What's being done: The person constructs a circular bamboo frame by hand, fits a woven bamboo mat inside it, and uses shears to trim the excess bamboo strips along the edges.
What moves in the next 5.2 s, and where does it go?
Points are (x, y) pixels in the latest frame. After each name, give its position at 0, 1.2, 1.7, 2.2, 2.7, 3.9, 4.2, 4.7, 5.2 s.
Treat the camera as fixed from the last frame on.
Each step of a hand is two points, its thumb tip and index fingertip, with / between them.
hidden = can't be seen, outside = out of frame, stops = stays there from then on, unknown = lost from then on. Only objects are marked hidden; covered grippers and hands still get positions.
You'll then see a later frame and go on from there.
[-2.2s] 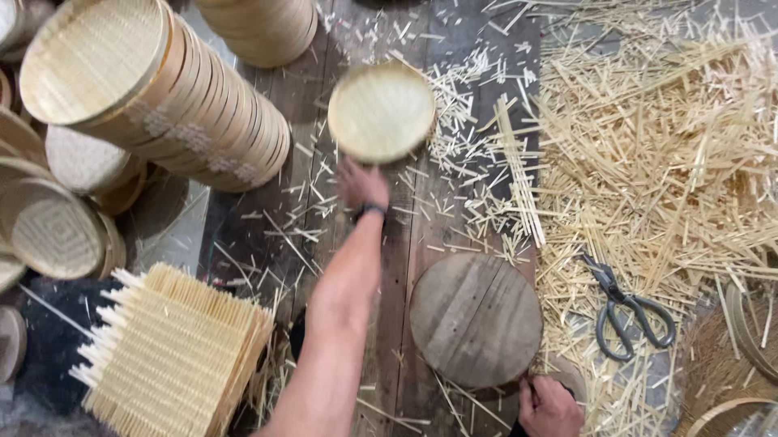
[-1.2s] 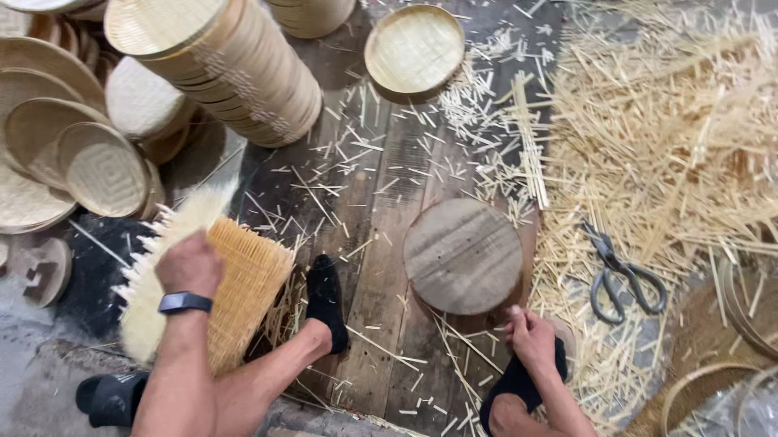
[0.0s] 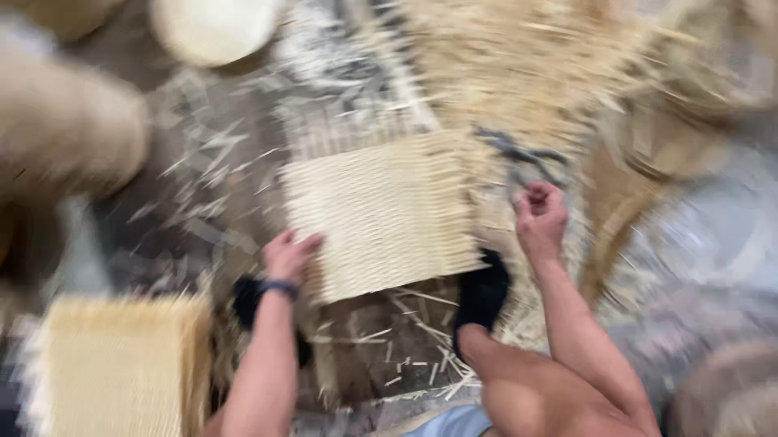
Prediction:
woven bamboo mat: (379, 216) (372, 235) stops
thin bamboo hoop: (720, 231) (503, 245) (348, 168) (337, 161) (301, 190) (461, 377) (345, 212) (389, 271) (379, 232)
clear plastic wrap: (711, 237) (513, 301) (540, 188) (510, 225) outside hidden hidden hidden hidden
left hand: (319, 239)/(309, 232) (408, 196)/(413, 210) (242, 197)/(262, 191) (222, 205)/(237, 195) (207, 225)/(216, 215) (318, 250)/(349, 295) (247, 241)/(274, 226) (302, 205)/(306, 230) (281, 215)/(304, 227)
right hand: (519, 197)/(533, 187) (571, 312)/(563, 295) (689, 218)/(667, 210) (509, 244)/(535, 204) (652, 2)/outside (350, 297)/(367, 290) (455, 155)/(442, 152) (440, 179)/(450, 208) (460, 170)/(459, 202)

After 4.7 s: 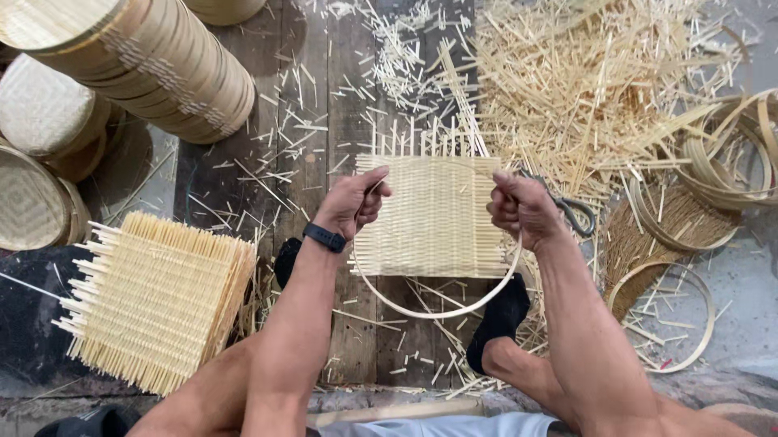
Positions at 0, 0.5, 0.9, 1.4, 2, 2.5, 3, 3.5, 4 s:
woven bamboo mat: (432, 216) (432, 216) (432, 216) (432, 216) (432, 216) (432, 216) (416, 194) (415, 186) (413, 173)
thin bamboo hoop: (438, 243) (432, 211) (416, 211) (416, 219) (417, 219) (416, 223) (417, 214) (420, 213) (418, 206)
left hand: (382, 169)/(379, 191) (347, 182)/(364, 198) (352, 199)/(349, 198) (360, 221)/(355, 211) (361, 222)/(354, 216) (359, 228)/(354, 225) (368, 205)/(359, 193) (409, 164)/(406, 161) (406, 163)/(409, 154)
right hand: (499, 173)/(501, 200) (512, 173)/(505, 199) (473, 202)/(477, 195) (471, 218)/(473, 211) (473, 218)/(476, 213) (471, 219)/(478, 213) (397, 267)/(401, 215) (394, 270)/(391, 231) (399, 237)/(399, 213)

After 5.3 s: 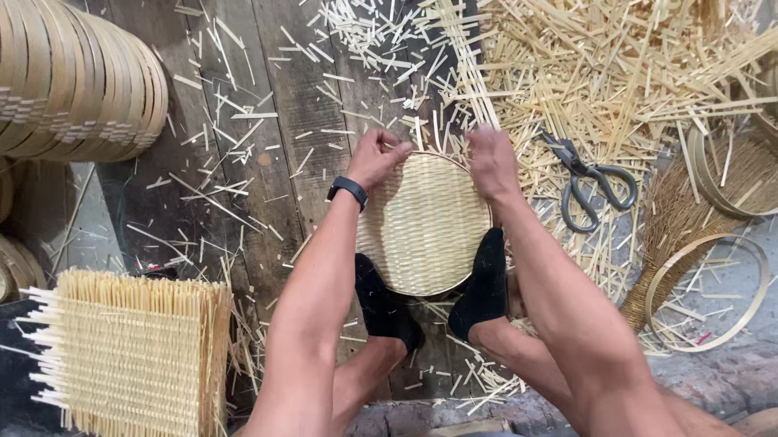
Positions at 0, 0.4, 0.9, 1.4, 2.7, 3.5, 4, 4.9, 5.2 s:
woven bamboo mat: (425, 223) (425, 233) (427, 219) (458, 195) (464, 156) (452, 236) (459, 245) stops
thin bamboo hoop: (425, 223) (428, 227) (427, 219) (458, 194) (443, 226) (449, 237) (458, 241) stops
round wooden mold with block base: hidden hidden hidden (464, 209) (443, 226) (449, 236) (458, 239) stops
metal shears: (587, 178) (587, 178) (587, 178) (587, 178) (599, 149) (560, 206) (542, 199) (522, 189) (525, 191)
left hand: (407, 147)/(394, 142) (363, 180)/(363, 192) (362, 168)/(364, 175) (437, 249)/(435, 231) (474, 241)/(417, 190) (488, 249)/(415, 204) (475, 280)/(454, 202) (494, 258)/(439, 194) (484, 270)/(451, 193)
right hand: (477, 130)/(480, 155) (365, 167)/(415, 179) (431, 132)/(433, 131) (616, 201)/(623, 201) (596, 169)/(601, 164) (561, 228)/(586, 202) (552, 208)/(569, 190) (536, 208)/(562, 185) (539, 203)/(563, 183)

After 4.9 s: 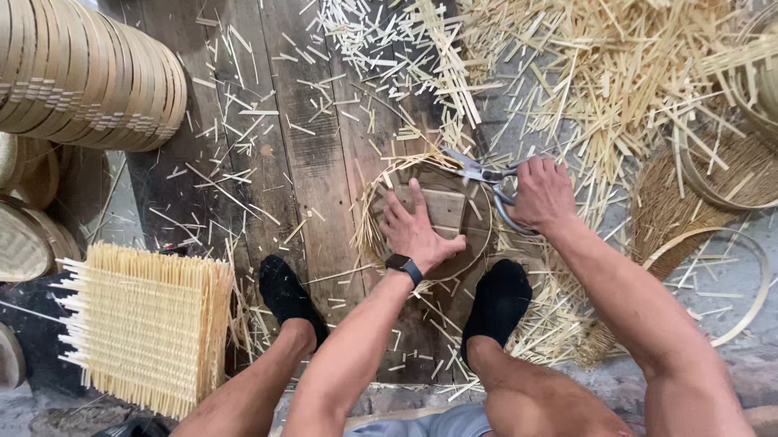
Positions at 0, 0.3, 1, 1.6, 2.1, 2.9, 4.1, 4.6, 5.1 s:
woven bamboo mat: (425, 221) (425, 223) (412, 227) (415, 224) (408, 223) (418, 224) hidden hidden hidden
thin bamboo hoop: (428, 221) (427, 223) (414, 227) (417, 223) (408, 223) (418, 224) (417, 231) stops
round wooden mold with block base: (428, 220) (428, 222) (415, 225) (417, 223) (410, 224) (418, 224) (419, 233) stops
metal shears: (492, 180) (497, 182) (498, 189) (480, 186) (494, 194) (492, 188) (525, 179) (492, 198) (484, 190)
left hand: (462, 241)/(408, 179) (453, 252)/(418, 178) (448, 225)/(384, 184) (441, 257)/(433, 193) (424, 259)/(434, 194) (442, 254)/(435, 190) (428, 276)/(451, 210) (426, 281)/(458, 218) (417, 283)/(461, 231)
right hand: (504, 196)/(530, 175) (509, 192)/(532, 174) (512, 193)/(530, 176) (491, 192)/(509, 178) (502, 189)/(526, 195) (507, 183)/(525, 178) (525, 193)/(549, 192) (504, 213)/(532, 199) (495, 206)/(520, 186)

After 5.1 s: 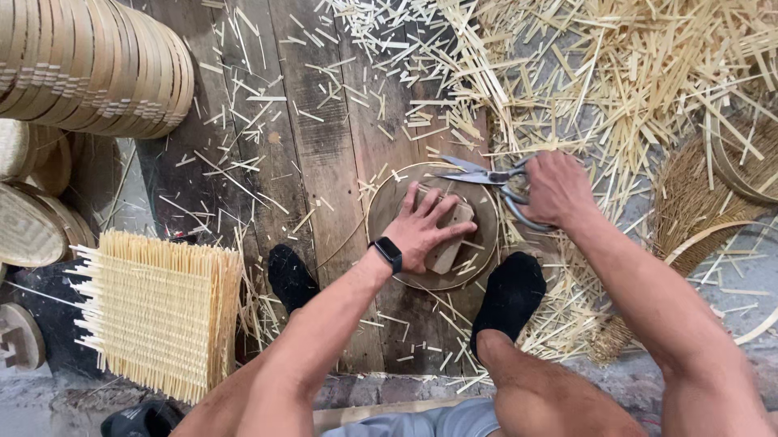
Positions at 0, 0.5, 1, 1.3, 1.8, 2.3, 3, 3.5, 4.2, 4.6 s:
thin bamboo hoop: (432, 226) (427, 217) (432, 219) (437, 219) (444, 228) (437, 224) (434, 204) (437, 204) (410, 207) (424, 201)
round wooden mold with block base: (433, 227) (430, 214) (435, 218) (436, 221) (442, 231) (435, 226) (432, 201) (437, 200) (410, 195) hidden
metal shears: (501, 180) (552, 186) (521, 192) (580, 166) (584, 171) stops
left hand: (428, 273)/(475, 222) (460, 241)/(434, 174) (461, 253)/(445, 180) (439, 170)/(415, 139) (458, 170)/(450, 163) (382, 205)/(377, 201) (399, 241)/(402, 233) (413, 250)/(413, 241) (365, 210)/(329, 187) (380, 165)/(370, 158)
right hand: (512, 196)/(539, 175) (549, 202)/(575, 209) (529, 206)/(556, 210) (568, 200)/(613, 179) (496, 210)/(503, 216) (495, 228)/(499, 229) (483, 232)/(486, 248) (478, 244)/(475, 241) (468, 238)/(451, 213) (449, 171)/(461, 147)

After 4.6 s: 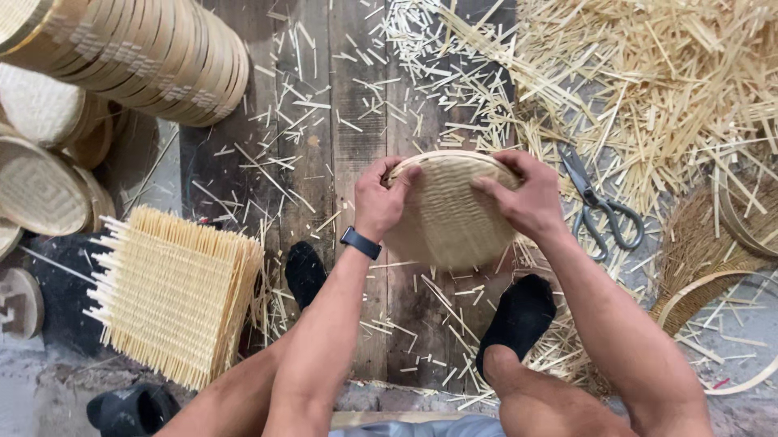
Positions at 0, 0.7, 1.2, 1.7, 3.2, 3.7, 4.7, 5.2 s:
woven bamboo mat: (450, 212) (449, 225) (452, 218) hidden (351, 61) outside stops
thin bamboo hoop: (450, 209) (449, 221) (452, 218) (429, 220) (351, 61) outside stops
round wooden mold with block base: hidden hidden hidden (444, 216) (562, 243) (436, 201) (415, 198) (415, 198)
woven bamboo mat: (175, 295) (175, 295) (175, 295) (175, 295) (175, 295) (175, 295) (143, 280) (84, 279)
left hand: (414, 171)/(405, 164) (440, 198)/(425, 164) (394, 171)/(394, 179) (383, 188)/(380, 167) (329, 140)/(331, 132) (373, 195)/(380, 193) (180, 272)/(180, 271) (122, 228)/(128, 223)
right hand: (479, 181)/(491, 162) (445, 206)/(467, 165) (489, 215)/(499, 202) (457, 297)/(479, 261) (599, 252)/(582, 245) (500, 202)/(482, 196) (493, 240)/(489, 237) (500, 241)/(493, 240)

